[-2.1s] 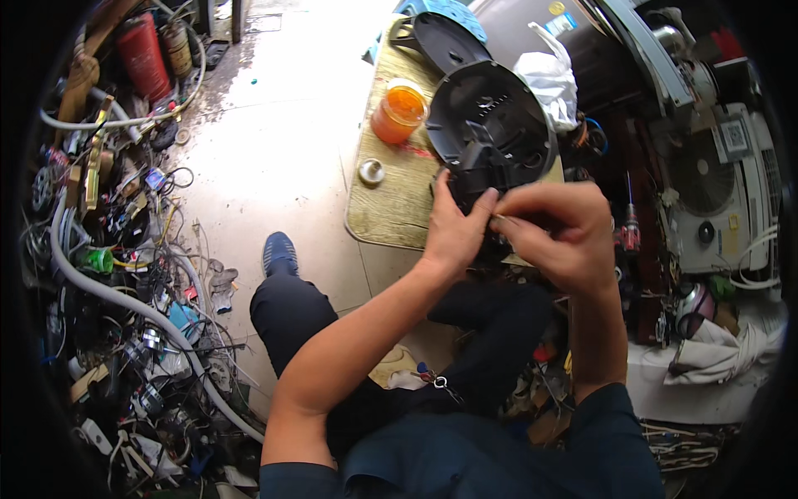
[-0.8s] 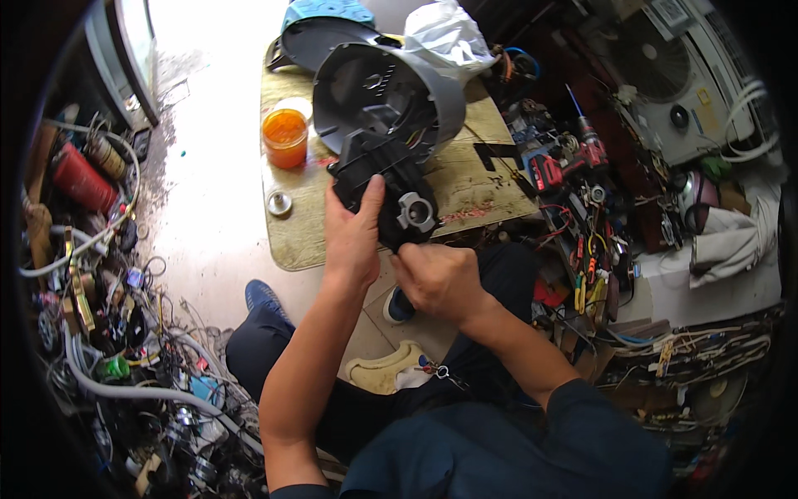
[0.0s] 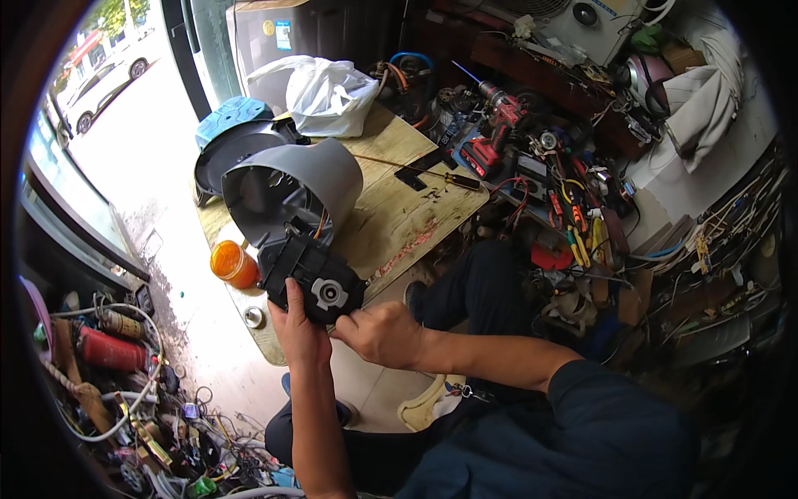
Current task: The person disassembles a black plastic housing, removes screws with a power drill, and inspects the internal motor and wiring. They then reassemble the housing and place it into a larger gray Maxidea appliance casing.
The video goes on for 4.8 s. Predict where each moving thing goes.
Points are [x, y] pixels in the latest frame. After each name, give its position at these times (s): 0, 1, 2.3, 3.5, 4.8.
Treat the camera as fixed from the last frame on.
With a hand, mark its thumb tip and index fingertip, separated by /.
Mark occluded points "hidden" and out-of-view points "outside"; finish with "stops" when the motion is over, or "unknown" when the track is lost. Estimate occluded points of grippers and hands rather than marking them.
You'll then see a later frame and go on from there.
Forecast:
red and black cordless drill: [495, 128] [508, 120] [551, 215] [541, 218] [467, 270]
right hand: [337, 336]/[359, 332] [502, 119]/[501, 122] [573, 254]/[557, 215] [568, 262]/[550, 221] [480, 289]/[469, 252]

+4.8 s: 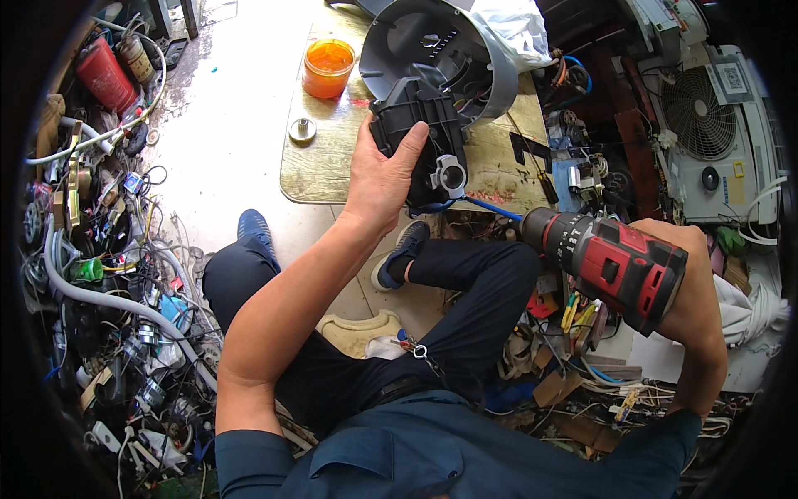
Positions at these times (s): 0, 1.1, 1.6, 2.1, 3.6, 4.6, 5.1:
red and black cordless drill: [614, 264] [616, 269] [607, 293] [601, 297] [585, 324] [576, 313] [648, 204]
right hand: [609, 285]/[625, 253] [614, 298]/[617, 249] [594, 314]/[608, 261] [589, 317]/[604, 264] [588, 309]/[598, 267] [586, 298]/[602, 262] [649, 224]/[649, 171]

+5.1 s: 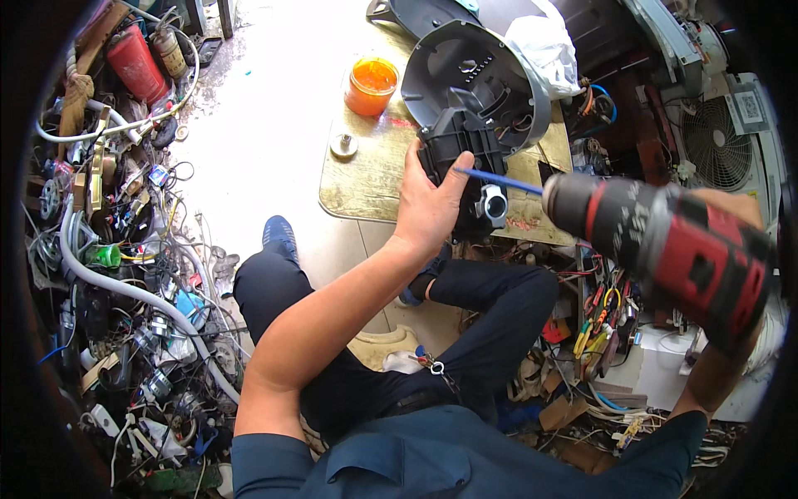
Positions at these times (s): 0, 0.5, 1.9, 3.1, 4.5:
red and black cordless drill: [667, 243] [626, 173] [627, 107] [614, 119] [652, 160]
right hand: [666, 262]/[670, 213] [645, 229]/[650, 154] [638, 172]/[640, 104] [634, 177]/[641, 100] [669, 210]/[679, 145]

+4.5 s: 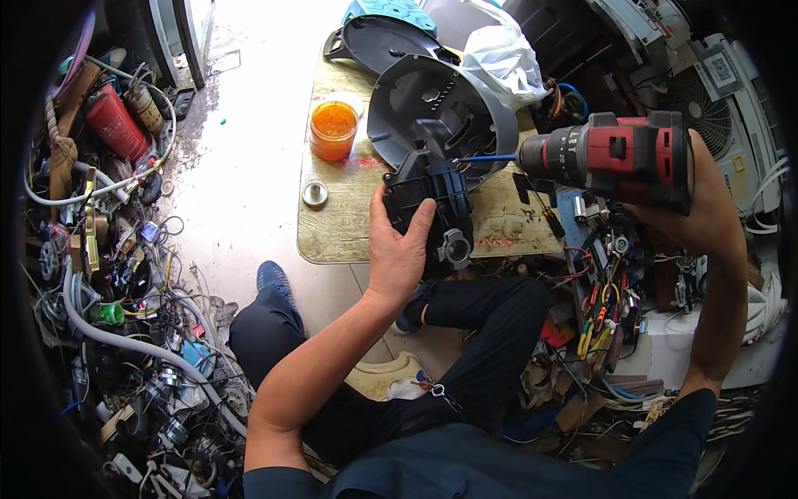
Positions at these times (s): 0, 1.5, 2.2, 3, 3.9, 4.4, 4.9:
black motor and gearbox assembly: [429, 210] [428, 210] [429, 211] [420, 215] [404, 219] [407, 219] [411, 217]
red and black cordless drill: [617, 160] [609, 145] [605, 148] [676, 190] [605, 198] [607, 208] [605, 209]
left hand: [430, 202]/[397, 182] [428, 206]/[394, 183] [429, 204]/[397, 183] [409, 201]/[393, 180] [389, 209]/[380, 190] [387, 206]/[381, 192] [393, 204]/[389, 191]
right hand: [642, 208]/[644, 138] [631, 191]/[635, 131] [628, 200]/[620, 125] [661, 221]/[664, 165] [596, 196]/[596, 198] [600, 203]/[602, 202] [560, 254]/[564, 247]

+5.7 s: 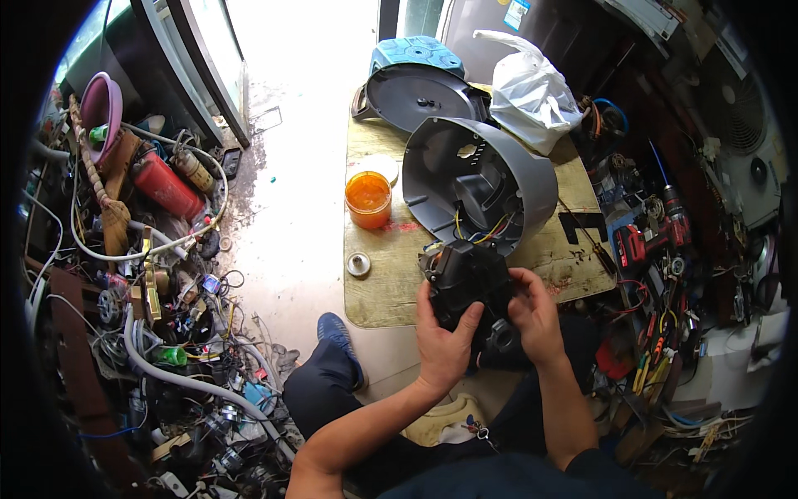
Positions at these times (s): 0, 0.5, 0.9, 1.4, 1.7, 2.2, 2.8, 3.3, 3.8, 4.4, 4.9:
black motor and gearbox assembly: [470, 287] [480, 281] [488, 285] stops
left hand: [479, 305]/[437, 275] [494, 320]/[458, 281] [506, 329]/[475, 293] [512, 330]/[481, 292] [512, 333]/[483, 294] [514, 334]/[483, 295] [514, 332]/[481, 294] [512, 335]/[480, 296] [509, 334]/[477, 293] [505, 327]/[481, 293] [505, 327]/[481, 294]
right hand: [508, 300]/[511, 265] [507, 342]/[523, 258] [509, 338]/[528, 258] [521, 331]/[534, 254] [520, 330]/[533, 256] [519, 334]/[534, 254] [519, 337]/[533, 257] [527, 337]/[533, 261] [568, 298]/[543, 260] [530, 334]/[551, 259] [491, 337]/[538, 258]

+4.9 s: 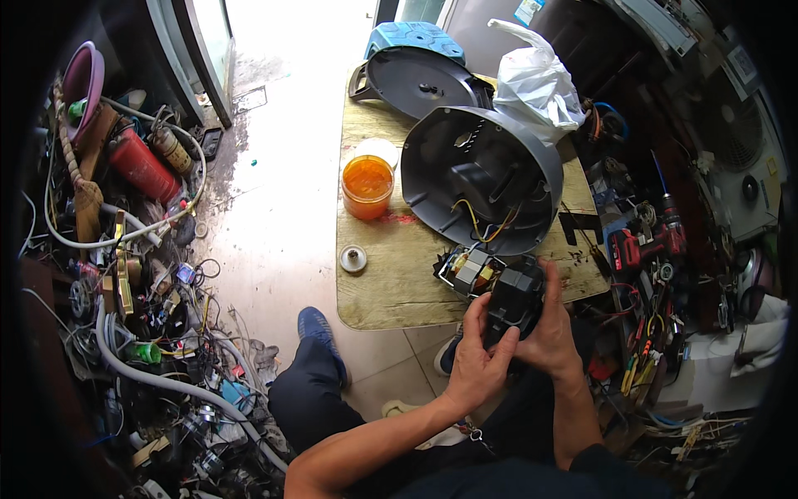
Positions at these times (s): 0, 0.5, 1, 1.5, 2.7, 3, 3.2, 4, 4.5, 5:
black motor and gearbox assembly: [497, 287] [503, 282] [518, 281] stops
left hand: [514, 331]/[488, 295] [519, 335]/[495, 293] [536, 347]/[513, 296] [536, 342]/[515, 296] [536, 342]/[514, 297] [535, 342]/[512, 295] [535, 343]/[511, 297] [537, 334]/[503, 284] [545, 326]/[513, 272] [541, 324]/[503, 269]
right hand: [496, 340]/[550, 260] [509, 334]/[550, 254] [527, 341]/[565, 250] [527, 341]/[568, 251] [528, 342]/[571, 252] [568, 315]/[580, 247] [600, 282]/[565, 256] [599, 257]/[547, 258] [569, 267]/[540, 263] [577, 269]/[544, 260]

